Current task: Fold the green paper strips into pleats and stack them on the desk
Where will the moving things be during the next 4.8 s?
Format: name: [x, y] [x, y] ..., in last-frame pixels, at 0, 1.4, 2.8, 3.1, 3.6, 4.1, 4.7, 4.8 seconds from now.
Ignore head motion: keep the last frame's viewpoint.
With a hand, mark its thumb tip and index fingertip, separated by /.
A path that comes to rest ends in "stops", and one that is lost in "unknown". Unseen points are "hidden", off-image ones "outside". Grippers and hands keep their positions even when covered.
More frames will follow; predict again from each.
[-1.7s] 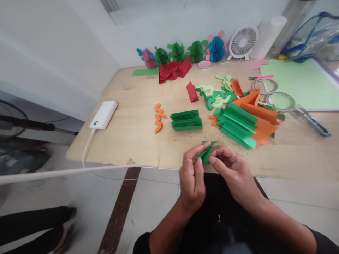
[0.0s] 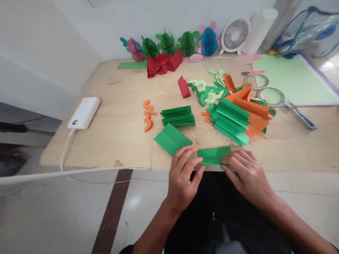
green paper strip: [214, 155] [216, 153] [214, 153] [215, 150] [233, 131] [225, 123] [227, 111] [227, 111]
green paper strip: [173, 140] [173, 140] [173, 140] [173, 140] [173, 140] [173, 142] [191, 144] [201, 147]
pile of green and orange paper strips: [239, 117] [239, 117] [239, 117] [239, 117] [239, 117] [240, 112] [243, 99] [243, 99]
left hand: [201, 166]/[204, 162] [218, 173]/[218, 159] [201, 172]/[200, 158] [200, 174]/[202, 158] [181, 171]/[183, 158] [162, 152]/[175, 142] [185, 152]/[194, 144] [195, 155]/[203, 147]
right hand: [223, 165]/[223, 168] [223, 153]/[222, 145] [221, 161]/[221, 151] [216, 156]/[220, 152] [239, 143]/[240, 147] [224, 134]/[222, 120] [245, 97]/[238, 91] [242, 99]/[239, 88]

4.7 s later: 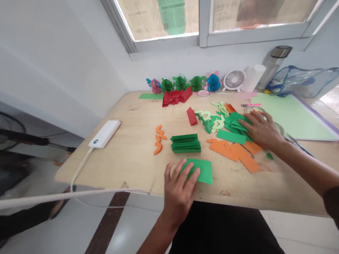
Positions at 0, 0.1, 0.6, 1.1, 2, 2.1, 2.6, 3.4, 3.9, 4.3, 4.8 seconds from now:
green paper strip: [197, 171] [207, 174] [209, 174] [211, 173] [210, 173] [209, 172] [209, 173] [209, 173] [209, 173] [209, 173] [231, 144]
left hand: [191, 179]/[200, 171] [201, 183]/[209, 175] [207, 185]/[213, 180] [199, 182]/[202, 170] [215, 198]/[214, 180] [215, 198]/[214, 180] [215, 198]/[213, 179] [215, 197]/[213, 178] [201, 197]/[196, 176] [196, 197]/[194, 176] [186, 157]/[189, 152]
right hand: [246, 128]/[240, 122] [243, 130]/[240, 120] [218, 189]/[213, 180] [222, 177]/[226, 181] [217, 172]/[224, 177] [217, 172]/[224, 178] [216, 171]/[224, 177] [219, 188]/[214, 179] [230, 198]/[223, 181] [218, 181]/[217, 169] [233, 149]/[236, 150]

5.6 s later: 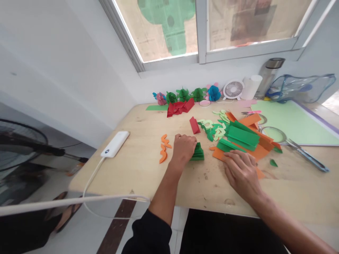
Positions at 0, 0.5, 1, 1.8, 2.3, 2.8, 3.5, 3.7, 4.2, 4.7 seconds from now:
green paper strip: hidden hidden [197, 137] [216, 188] [218, 182] stops
left hand: [195, 142]/[195, 147] [197, 139]/[198, 144] [191, 134]/[194, 135] [222, 170]/[226, 169] [208, 199]/[208, 183] [226, 210]/[224, 191] [228, 212]/[225, 190] [230, 214]/[225, 191] [229, 212]/[224, 191] [215, 213]/[210, 189]
right hand: [226, 164]/[222, 161] [226, 165]/[222, 162] [226, 165]/[221, 161] [231, 192]/[230, 195] [227, 186]/[224, 181] [225, 182]/[220, 175] [224, 182]/[221, 178] [227, 182]/[224, 177] [231, 207]/[223, 193] [240, 210]/[232, 192]

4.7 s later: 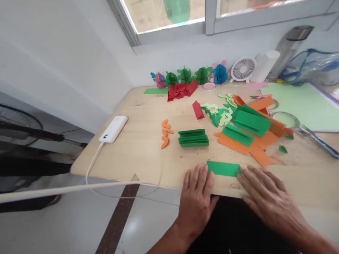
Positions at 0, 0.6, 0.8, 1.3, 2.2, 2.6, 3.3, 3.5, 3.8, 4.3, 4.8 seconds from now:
green paper strip: [224, 169] [224, 168] [222, 168] [243, 130] stops
green paper strip: hidden hidden hidden hidden [197, 124] [216, 141] [218, 170] [221, 168] [222, 167] [228, 173] [229, 172]
left hand: [218, 196]/[215, 174] [213, 196]/[208, 172] [207, 192]/[208, 171] [187, 138]/[190, 134] [191, 123]/[195, 125] [204, 141]/[206, 140] [210, 175]/[212, 166] [211, 177]/[216, 172] [209, 167]/[213, 157] [214, 175]/[215, 164] [232, 200]/[232, 182]
right hand: [245, 194]/[238, 177] [234, 176]/[233, 164] [226, 170]/[228, 165] [246, 132]/[248, 129] [243, 149]/[239, 143] [247, 161]/[242, 152] [227, 181]/[220, 177] [223, 183]/[224, 183] [228, 179]/[229, 182] [239, 176]/[243, 179] [236, 172]/[240, 175]

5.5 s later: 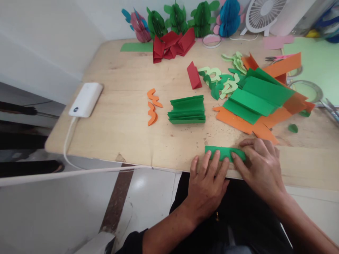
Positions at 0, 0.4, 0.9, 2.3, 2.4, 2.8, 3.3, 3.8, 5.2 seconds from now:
green paper strip: [225, 154] [225, 154] [225, 155] [226, 155] [226, 155] [223, 155] [258, 110] [254, 113] [254, 113]
left hand: [227, 179]/[228, 161] [226, 178]/[229, 160] [224, 176]/[228, 160] [201, 171]/[206, 155] [201, 173]/[204, 154] [201, 178]/[199, 157] [185, 153]/[186, 138] [184, 147]/[188, 138] [182, 149]/[187, 142]
right hand: [234, 153]/[238, 156] [234, 153]/[238, 156] [240, 156]/[243, 145] [236, 180]/[235, 163] [237, 179]/[235, 163] [228, 158]/[232, 154] [262, 131]/[269, 120] [240, 162]/[242, 152] [242, 164]/[241, 156]

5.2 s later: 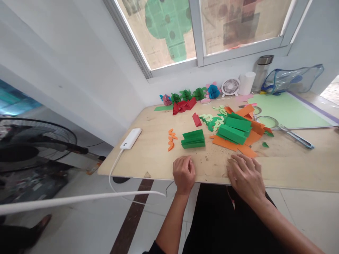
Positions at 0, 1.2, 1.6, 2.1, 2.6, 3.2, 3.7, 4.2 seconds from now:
green paper strip: hidden hidden hidden hidden [196, 129] [214, 155] [217, 164] [218, 165]
pile of green and orange paper strips: [239, 128] [239, 127] [239, 121] stops
left hand: [189, 162]/[192, 158] [189, 161]/[192, 158] [189, 160]/[191, 156] [193, 131]/[194, 133] [189, 128]/[191, 130] [211, 153]/[211, 156] [203, 153]/[201, 150] [208, 164]/[209, 157]
right hand: [229, 167]/[228, 162] [223, 159]/[222, 154] [225, 144]/[226, 143] [221, 158]/[218, 155] [222, 158]/[219, 156] [215, 158]/[212, 156] [219, 165]/[213, 161] [225, 167]/[220, 158]

